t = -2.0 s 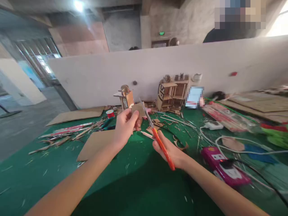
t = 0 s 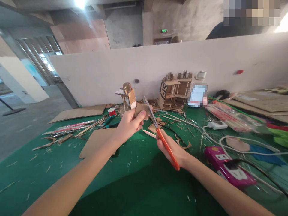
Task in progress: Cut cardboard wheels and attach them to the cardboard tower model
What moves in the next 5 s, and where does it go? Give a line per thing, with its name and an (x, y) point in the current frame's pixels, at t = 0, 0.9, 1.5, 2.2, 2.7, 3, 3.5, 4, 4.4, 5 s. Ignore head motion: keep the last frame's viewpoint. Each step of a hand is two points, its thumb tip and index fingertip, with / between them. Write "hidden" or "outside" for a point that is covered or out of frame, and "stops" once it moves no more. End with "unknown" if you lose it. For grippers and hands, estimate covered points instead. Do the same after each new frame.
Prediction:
left hand: (148, 111)/(143, 119) (145, 115)/(137, 121) (146, 112)/(140, 118) (143, 112)/(140, 116) (143, 110)/(140, 114) (142, 110)/(137, 117) (145, 112)/(140, 119) (145, 112)/(143, 119) (145, 112)/(145, 118) (143, 114)/(135, 122)
right hand: (155, 140)/(157, 143) (156, 141)/(160, 144) (157, 140)/(159, 143) (157, 140)/(165, 140) (158, 139)/(161, 143) (158, 141)/(158, 143) (158, 141)/(157, 143) (157, 141)/(160, 144) (156, 140)/(161, 144) (156, 141)/(162, 145)

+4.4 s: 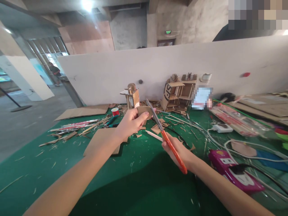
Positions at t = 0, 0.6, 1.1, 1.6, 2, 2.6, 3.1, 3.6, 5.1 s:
small brown cardboard piece: (144, 113) (144, 114) (142, 116) (142, 117) (140, 117) (137, 112) (141, 110) (144, 110) (146, 112)
left hand: (150, 113)/(149, 119) (148, 115)/(140, 123) (146, 115)/(140, 123) (145, 119)/(144, 125) (144, 120)/(141, 124) (142, 115)/(137, 118) (145, 112)/(143, 110) (148, 112)/(147, 114) (150, 113)/(147, 117)

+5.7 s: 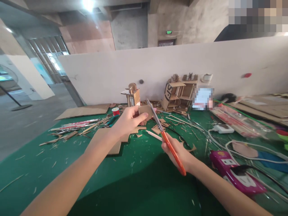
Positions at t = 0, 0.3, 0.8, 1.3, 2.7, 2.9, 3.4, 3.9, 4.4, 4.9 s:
left hand: (150, 114)/(147, 117) (151, 111)/(152, 117) (151, 111)/(147, 122) (149, 111)/(146, 119) (150, 113)/(143, 120) (150, 113)/(142, 120) (152, 114)/(145, 121) (151, 113)/(142, 121) (153, 113)/(144, 121) (152, 113)/(146, 122)
right hand: (159, 142)/(164, 146) (158, 143)/(163, 147) (159, 143)/(163, 147) (160, 140)/(164, 145) (163, 147)/(163, 147) (161, 146)/(163, 146) (161, 144)/(164, 146) (161, 145)/(163, 147) (160, 143)/(164, 146) (163, 143)/(162, 145)

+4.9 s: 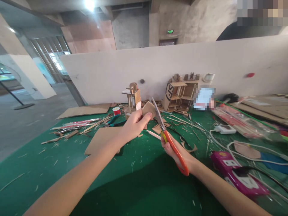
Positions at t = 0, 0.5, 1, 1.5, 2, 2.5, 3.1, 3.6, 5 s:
small brown cardboard piece: (149, 110) (150, 111) (147, 110) (146, 111) (145, 111) (146, 110) (148, 112) (147, 113) (144, 114)
right hand: (164, 144)/(163, 145) (162, 143)/(164, 146) (162, 144)/(163, 145) (164, 146)/(163, 145) (160, 144)/(164, 146) (160, 142)/(163, 145) (160, 142)/(165, 146) (163, 146)/(163, 146) (158, 145)/(163, 147)

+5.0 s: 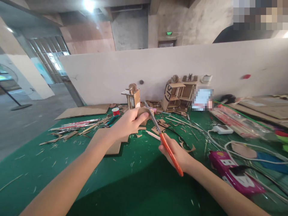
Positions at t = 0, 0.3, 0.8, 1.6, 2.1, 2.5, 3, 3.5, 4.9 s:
left hand: (149, 114)/(145, 122) (149, 115)/(148, 123) (148, 117)/(151, 121) (146, 120)/(149, 122) (147, 120)/(144, 123) (149, 112)/(144, 121) (148, 113)/(142, 121) (146, 115)/(146, 122) (150, 113)/(150, 120)

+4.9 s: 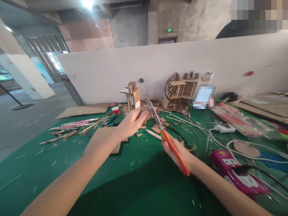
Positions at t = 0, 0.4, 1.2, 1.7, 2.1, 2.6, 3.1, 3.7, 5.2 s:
orange-handled scissors: (167, 137) (166, 137) (171, 130) (168, 134) (167, 134) (167, 135) (167, 135) (167, 136) (166, 138)
left hand: (150, 111)/(150, 119) (151, 114)/(145, 122) (149, 115)/(149, 113) (147, 112)/(142, 111) (149, 112)/(144, 113) (151, 113)/(144, 115) (152, 114)/(143, 115) (152, 114)/(151, 112) (148, 117)/(148, 116)
right hand: (161, 142)/(163, 146) (160, 140)/(163, 145) (166, 129)/(164, 141) (161, 139)/(161, 142) (162, 138)/(162, 142) (161, 137)/(163, 141) (160, 138)/(165, 142) (160, 138)/(166, 143) (159, 141)/(165, 146)

